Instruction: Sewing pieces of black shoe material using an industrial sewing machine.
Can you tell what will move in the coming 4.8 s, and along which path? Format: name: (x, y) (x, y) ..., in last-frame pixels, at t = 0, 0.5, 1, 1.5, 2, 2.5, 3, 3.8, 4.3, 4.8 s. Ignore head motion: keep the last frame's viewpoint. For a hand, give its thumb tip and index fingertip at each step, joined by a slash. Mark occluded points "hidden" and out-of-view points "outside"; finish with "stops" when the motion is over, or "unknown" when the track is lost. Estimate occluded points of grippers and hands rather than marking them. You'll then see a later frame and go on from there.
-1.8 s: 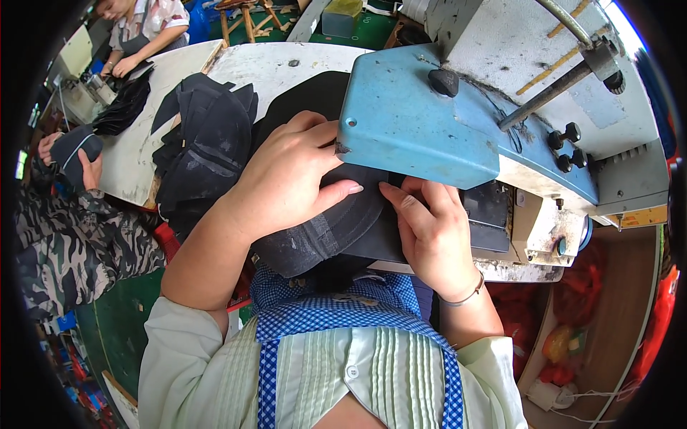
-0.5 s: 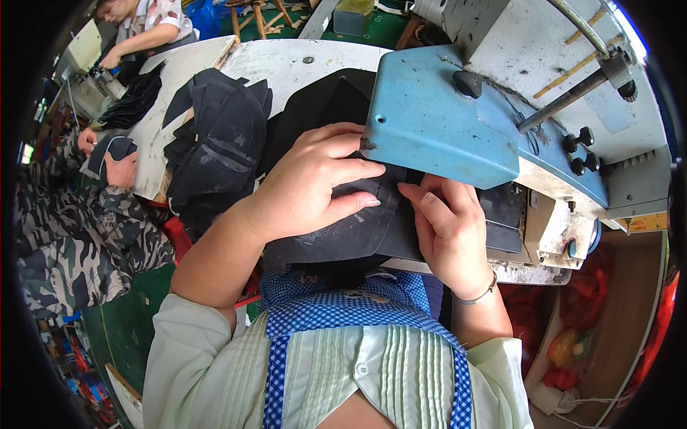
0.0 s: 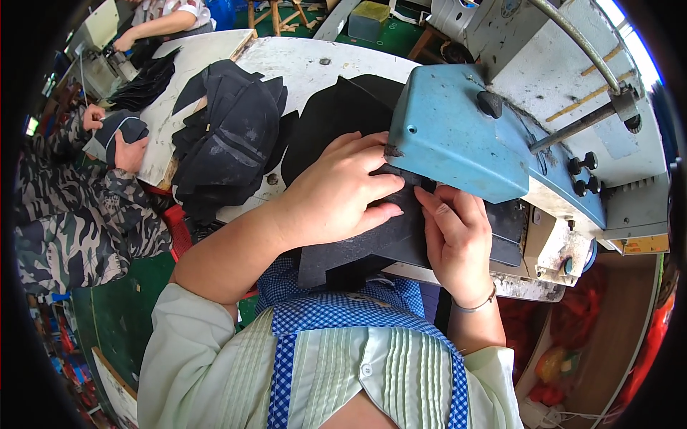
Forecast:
black shoe upper piece: (349, 234) (349, 225) (353, 210) (347, 181) (296, 165) (182, 367) (249, 373) (178, 210) (228, 228) (219, 226)
left hand: (391, 209)/(398, 185) (394, 201)/(397, 167) (391, 190)/(400, 152) (382, 165)/(383, 110) (336, 248)/(345, 186) (248, 271)/(268, 218) (290, 262)/(288, 254) (171, 183)/(166, 172) (350, 229)/(352, 214) (184, 123)/(173, 116)
right hand: (429, 211)/(421, 193) (429, 214)/(417, 188) (431, 218)/(417, 184) (433, 213)/(422, 192) (429, 213)/(429, 192) (361, 255)/(362, 249) (361, 290)/(367, 272) (414, 232)/(428, 184) (429, 228)/(433, 197) (435, 222)/(435, 200)

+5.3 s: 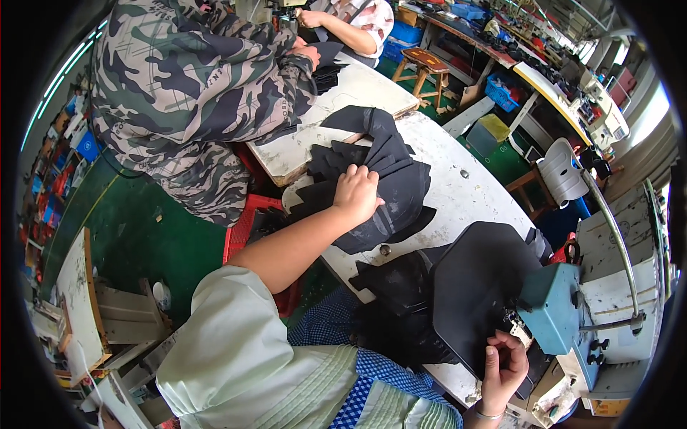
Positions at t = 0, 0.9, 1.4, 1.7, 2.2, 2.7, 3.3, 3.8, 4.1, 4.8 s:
black shoe upper piece: (378, 209) (425, 375) (464, 341) (467, 347) (478, 345) (477, 345) (478, 345) (482, 337) (482, 333) (473, 334)
left hand: (380, 201)/(372, 183) (415, 350)/(436, 323) (447, 349)/(474, 316) (463, 332)/(483, 315) (467, 327)/(483, 315) (468, 326)/(490, 318) (468, 319)/(490, 314) (477, 311)/(495, 307) (478, 310)/(493, 304) (473, 323)/(491, 313)
right hand: (489, 347)/(498, 335) (467, 370)/(481, 355) (478, 355)/(488, 327) (485, 355)/(494, 329) (489, 351)/(497, 328) (490, 350)/(496, 330) (489, 350)/(496, 327) (490, 349)/(497, 325) (492, 348)/(500, 326) (494, 344)/(500, 328)

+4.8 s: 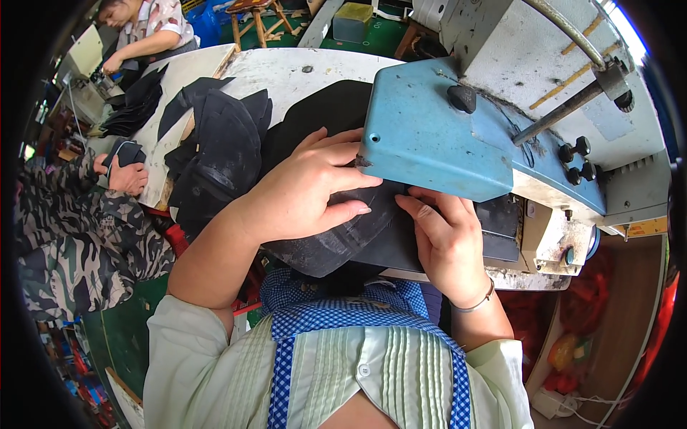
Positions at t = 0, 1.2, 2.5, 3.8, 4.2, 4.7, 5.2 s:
black shoe upper piece: (338, 234) (346, 243) (355, 214) (203, 194) (237, 220) (214, 225) (214, 225)
black shoe upper piece: (220, 166) (220, 166) (220, 166) (220, 166) (220, 166) (215, 176) (307, 284)
left hand: (362, 212)/(377, 186) (374, 214)/(378, 197) (379, 191)/(387, 150) (236, 219)/(241, 186) (315, 250)/(315, 207) (202, 156)/(189, 157) (288, 251)/(288, 226)
right hand: (418, 218)/(405, 197) (418, 217)/(406, 195) (415, 214)/(404, 187) (358, 272)/(348, 208) (357, 278)/(359, 213) (357, 269)/(361, 212) (422, 248)/(396, 233)

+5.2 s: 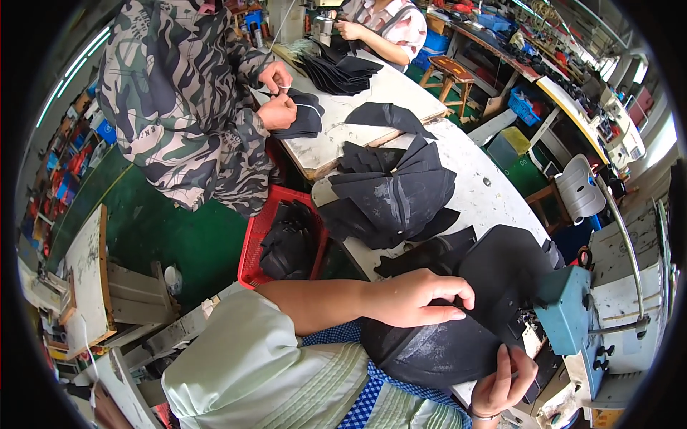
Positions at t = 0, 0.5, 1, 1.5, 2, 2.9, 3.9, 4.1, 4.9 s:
black shoe upper piece: (440, 345) (459, 352) (466, 346) (462, 345) (459, 340) (463, 325) (460, 326) (459, 327) (455, 332)
left hand: (457, 319)/(470, 306) (462, 337)/(479, 317) (463, 344)/(492, 317) (483, 336)/(508, 316) (486, 332)/(511, 315) (496, 314)/(513, 302) (490, 320)/(505, 310) (490, 323)/(504, 315) (490, 332)/(507, 317)
right hand: (507, 364)/(515, 347) (504, 362)/(504, 345) (494, 357)/(503, 336) (502, 346)/(510, 327) (505, 353)/(512, 330) (504, 352)/(514, 329) (505, 349)/(515, 329) (509, 348)/(516, 328) (505, 352)/(515, 333)

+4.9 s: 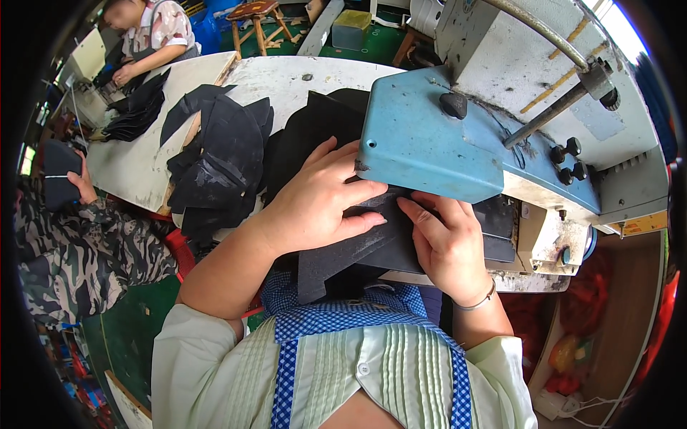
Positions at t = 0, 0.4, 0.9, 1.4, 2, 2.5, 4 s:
black shoe upper piece: (343, 245) (336, 236) (337, 221) (325, 179) (243, 187) (301, 205) hidden
black shoe upper piece: (222, 161) (222, 161) (222, 161) (222, 161) (222, 161) (231, 170) (343, 250)
left hand: (374, 221)/(380, 192) (372, 220)/(387, 172) (373, 204)/(384, 157) (359, 158)/(367, 121) (247, 197)/(244, 170) (235, 155)/(220, 145) (362, 219)/(372, 193)
right hand: (418, 227)/(406, 201) (416, 226)/(401, 197) (417, 227)/(399, 195) (419, 225)/(405, 199) (428, 209)/(415, 193) (431, 212)/(420, 197) (408, 219)/(393, 204)

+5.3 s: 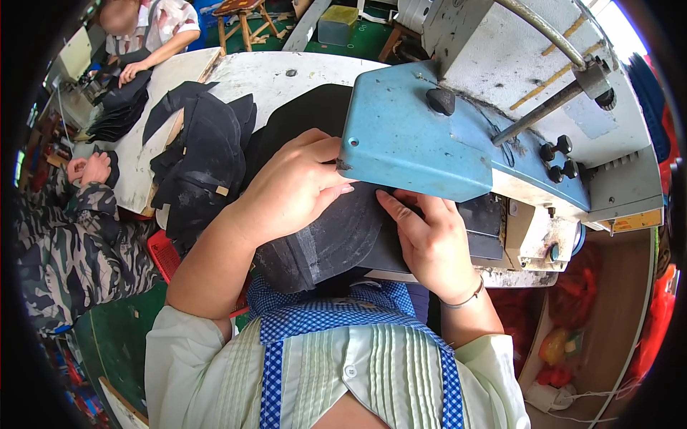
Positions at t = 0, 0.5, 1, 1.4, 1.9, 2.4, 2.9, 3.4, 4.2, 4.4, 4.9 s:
black shoe upper piece: (322, 238) (319, 234) (316, 232) (318, 236) (324, 241) (327, 245) (320, 239) (322, 230) (307, 179) (298, 175) (285, 263)
left hand: (345, 189)/(352, 180) (343, 192)/(347, 170) (341, 206)/(351, 181) (340, 221)/(354, 191) (347, 212)/(356, 190) (348, 206)/(365, 199) (359, 213)/(369, 179) (360, 204)/(366, 172) (339, 159)/(345, 126) (325, 230)/(330, 179) (281, 272)/(304, 248)

